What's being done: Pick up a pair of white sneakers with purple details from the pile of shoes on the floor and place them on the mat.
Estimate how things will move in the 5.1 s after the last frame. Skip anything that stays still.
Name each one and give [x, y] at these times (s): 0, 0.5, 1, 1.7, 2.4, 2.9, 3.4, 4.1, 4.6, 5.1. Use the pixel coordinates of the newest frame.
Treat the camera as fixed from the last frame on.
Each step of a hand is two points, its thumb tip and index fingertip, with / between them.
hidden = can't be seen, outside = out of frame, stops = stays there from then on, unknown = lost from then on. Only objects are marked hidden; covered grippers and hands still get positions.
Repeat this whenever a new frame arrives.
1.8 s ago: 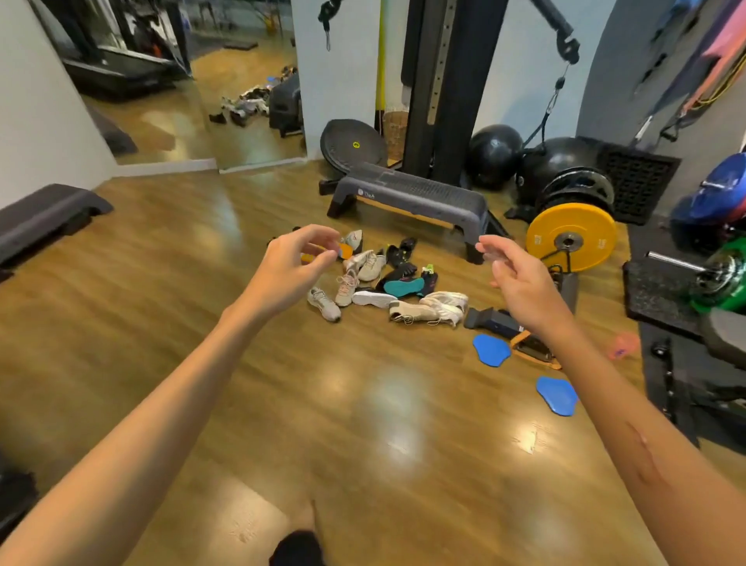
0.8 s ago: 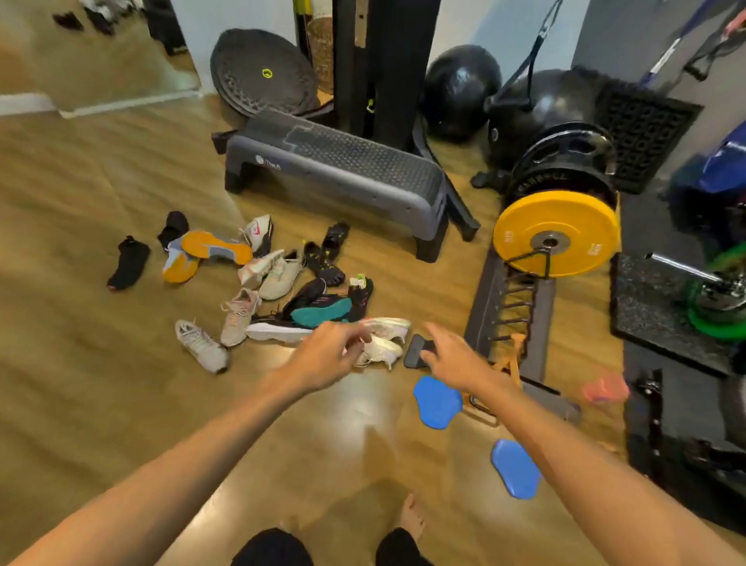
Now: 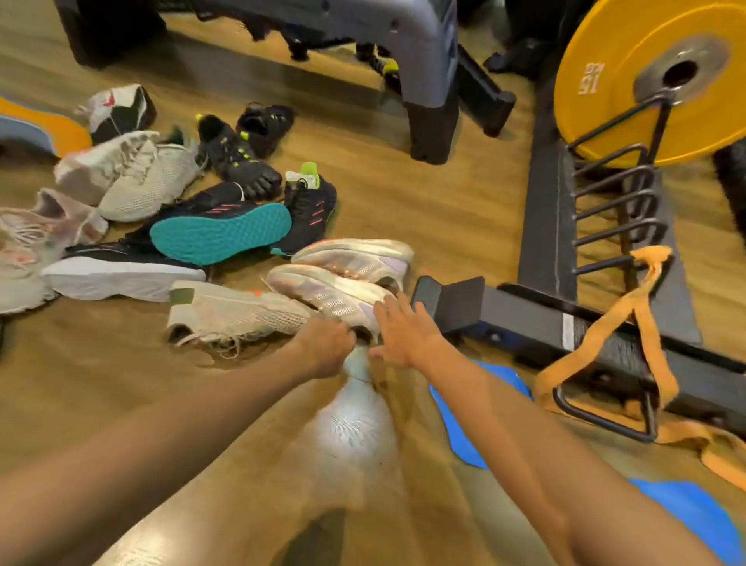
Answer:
white sneaker with purple details: [330, 298] [328, 290] [325, 345] [315, 341] [302, 324] [295, 319] [286, 328] [289, 306] hidden hidden
white sneaker with purple details: [356, 260] [356, 260] [356, 260] [356, 260] [353, 265] [345, 280] [343, 322] [349, 304] hidden hidden
beige mesh sneaker with green heel: [237, 316] [216, 320] [200, 372] [193, 373] stops
left hand: [342, 352]/[343, 336] [303, 327]/[306, 311] [296, 364]/[305, 352] [387, 353]/[379, 328] [353, 362]/[352, 343] [340, 352]/[335, 333] [321, 350]/[305, 348] [308, 318]/[301, 318] unknown
right hand: [369, 346]/[380, 299] [366, 317]/[370, 280] [354, 347]/[362, 348] [402, 299]/[394, 276] [400, 294]/[394, 291] [373, 308]/[382, 309] [358, 318]/[379, 335] [369, 339]/[387, 337] unknown

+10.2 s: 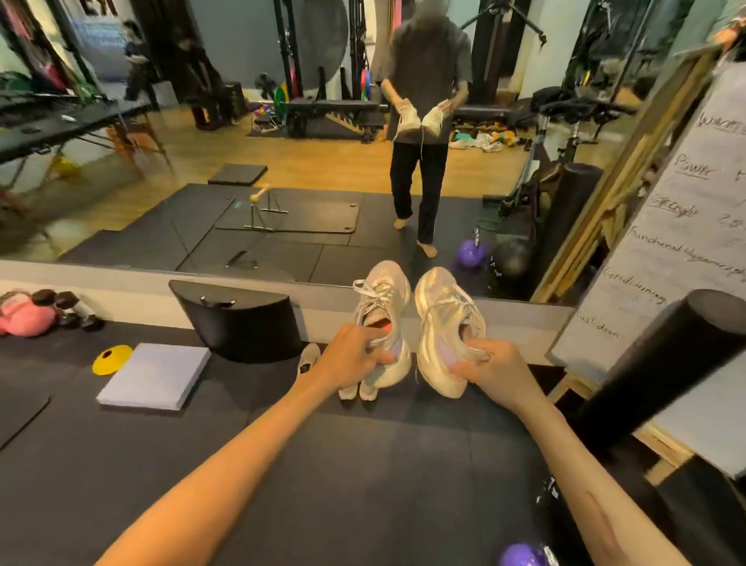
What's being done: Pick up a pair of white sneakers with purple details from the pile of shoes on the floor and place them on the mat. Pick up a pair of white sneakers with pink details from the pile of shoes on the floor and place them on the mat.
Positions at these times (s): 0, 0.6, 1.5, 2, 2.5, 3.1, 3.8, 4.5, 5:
white sneaker with purple details: [384, 321] [384, 292] [396, 379] [394, 368] [393, 370] [395, 366] [401, 343] [401, 343] hidden
white sneaker with purple details: [448, 330] [415, 289] [411, 367] [411, 372] [412, 373] [412, 368] [413, 370] [413, 370] hidden
left hand: [393, 355]/[376, 361] [386, 314]/[382, 315] [357, 466]/[354, 469] [388, 386]/[390, 385] [386, 392]/[392, 382] [392, 376]/[395, 373] [436, 275]/[439, 273] [631, 236]/[650, 232] unknown
right hand: [450, 364]/[461, 373] [420, 312]/[415, 307] [420, 386]/[419, 386] [414, 391]/[411, 390] [408, 394]/[410, 379] [407, 369]/[411, 366] [443, 271]/[448, 269] [708, 264]/outside unknown

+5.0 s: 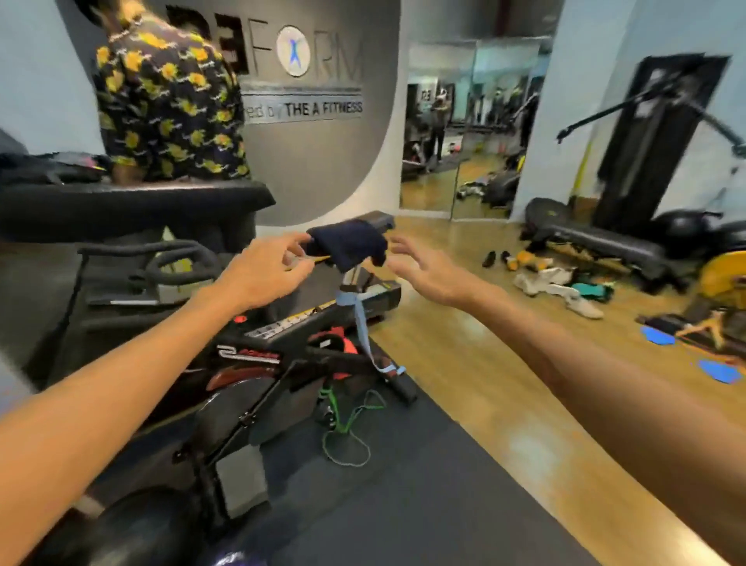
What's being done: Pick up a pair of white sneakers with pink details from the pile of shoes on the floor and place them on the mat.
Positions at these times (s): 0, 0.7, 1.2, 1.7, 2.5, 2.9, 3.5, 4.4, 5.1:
left hand: [309, 265]/[309, 240] [698, 199]/[698, 177] [627, 175]/[625, 162] [594, 183]/[590, 175] [565, 169]/[561, 166] [563, 172]/[559, 169] [568, 176]/[568, 176] [547, 237]/[545, 240] [527, 274]/[529, 274]
right hand: [388, 259]/[391, 237] outside [667, 174]/[670, 167] [633, 189]/[640, 186] [597, 175]/[603, 172] [601, 175]/[604, 174] [591, 180]/[593, 181] [555, 236]/[559, 232] [550, 274]/[548, 272]

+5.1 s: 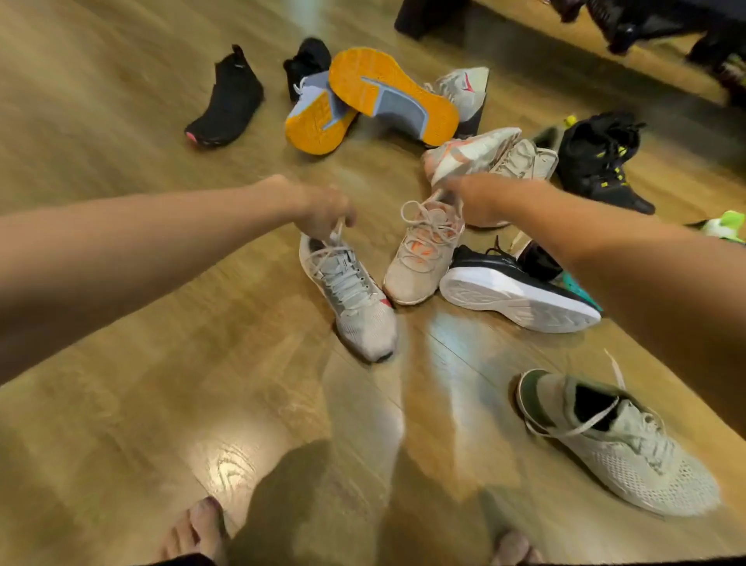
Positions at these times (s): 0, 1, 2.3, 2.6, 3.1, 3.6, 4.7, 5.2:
white sneaker with red swoosh: [349, 295] [316, 234] [321, 227] [337, 234] [328, 243] [334, 246] [341, 244] [342, 243]
white sneaker with pink details: [424, 251] [419, 258] [391, 241] stops
black sneaker with white sole: [519, 292] [519, 292] [519, 292] [519, 292] [519, 292] [512, 290] [492, 278] [492, 278]
left hand: [325, 230]/[348, 219] [293, 234]/[277, 210] [307, 223]/[299, 221] [323, 232]/[317, 237] [319, 251]/[293, 240] [337, 247]/[314, 240] [359, 247]/[335, 246] [360, 247]/[332, 251]
right hand: [453, 207]/[446, 187] [424, 230]/[415, 212] [423, 192]/[419, 192] [463, 172]/[464, 175] [480, 178]/[480, 181] [474, 267]/[493, 253] [446, 193]/[463, 202] [441, 209]/[440, 171]

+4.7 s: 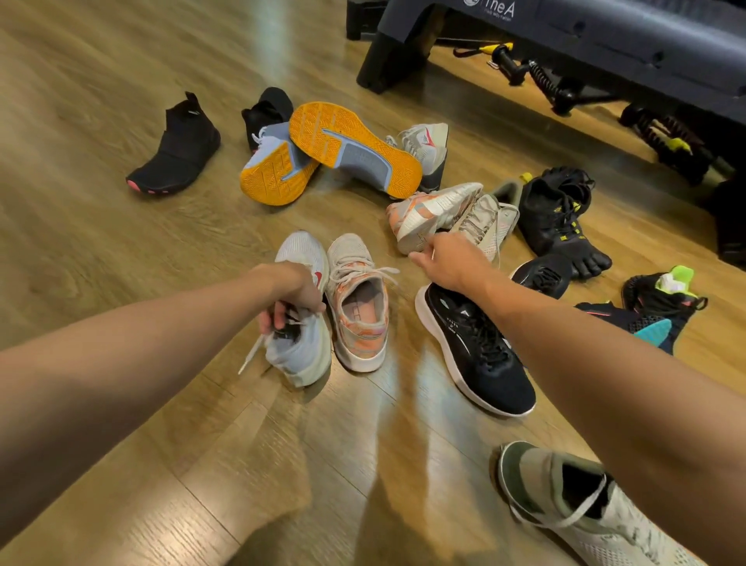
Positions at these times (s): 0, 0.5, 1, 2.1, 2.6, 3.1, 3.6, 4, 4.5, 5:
white sneaker with pink details: [358, 302] [358, 302] [358, 302] [356, 298] [345, 314] [366, 228] hidden hidden hidden hidden
white sneaker with pink details: [432, 215] [432, 215] [434, 206] [415, 241] [401, 315] [441, 171] hidden hidden hidden hidden
left hand: [319, 312]/[292, 311] [321, 310]/[289, 316] [317, 310]/[281, 319] [386, 334]/[366, 323] [336, 356]/[333, 353] [388, 241]/[356, 227] unknown
right hand: [411, 253]/[429, 261] [407, 265]/[404, 227] [408, 249]/[405, 218] [401, 245]/[410, 253] [376, 343]/[394, 341] [433, 225]/[434, 232] unknown

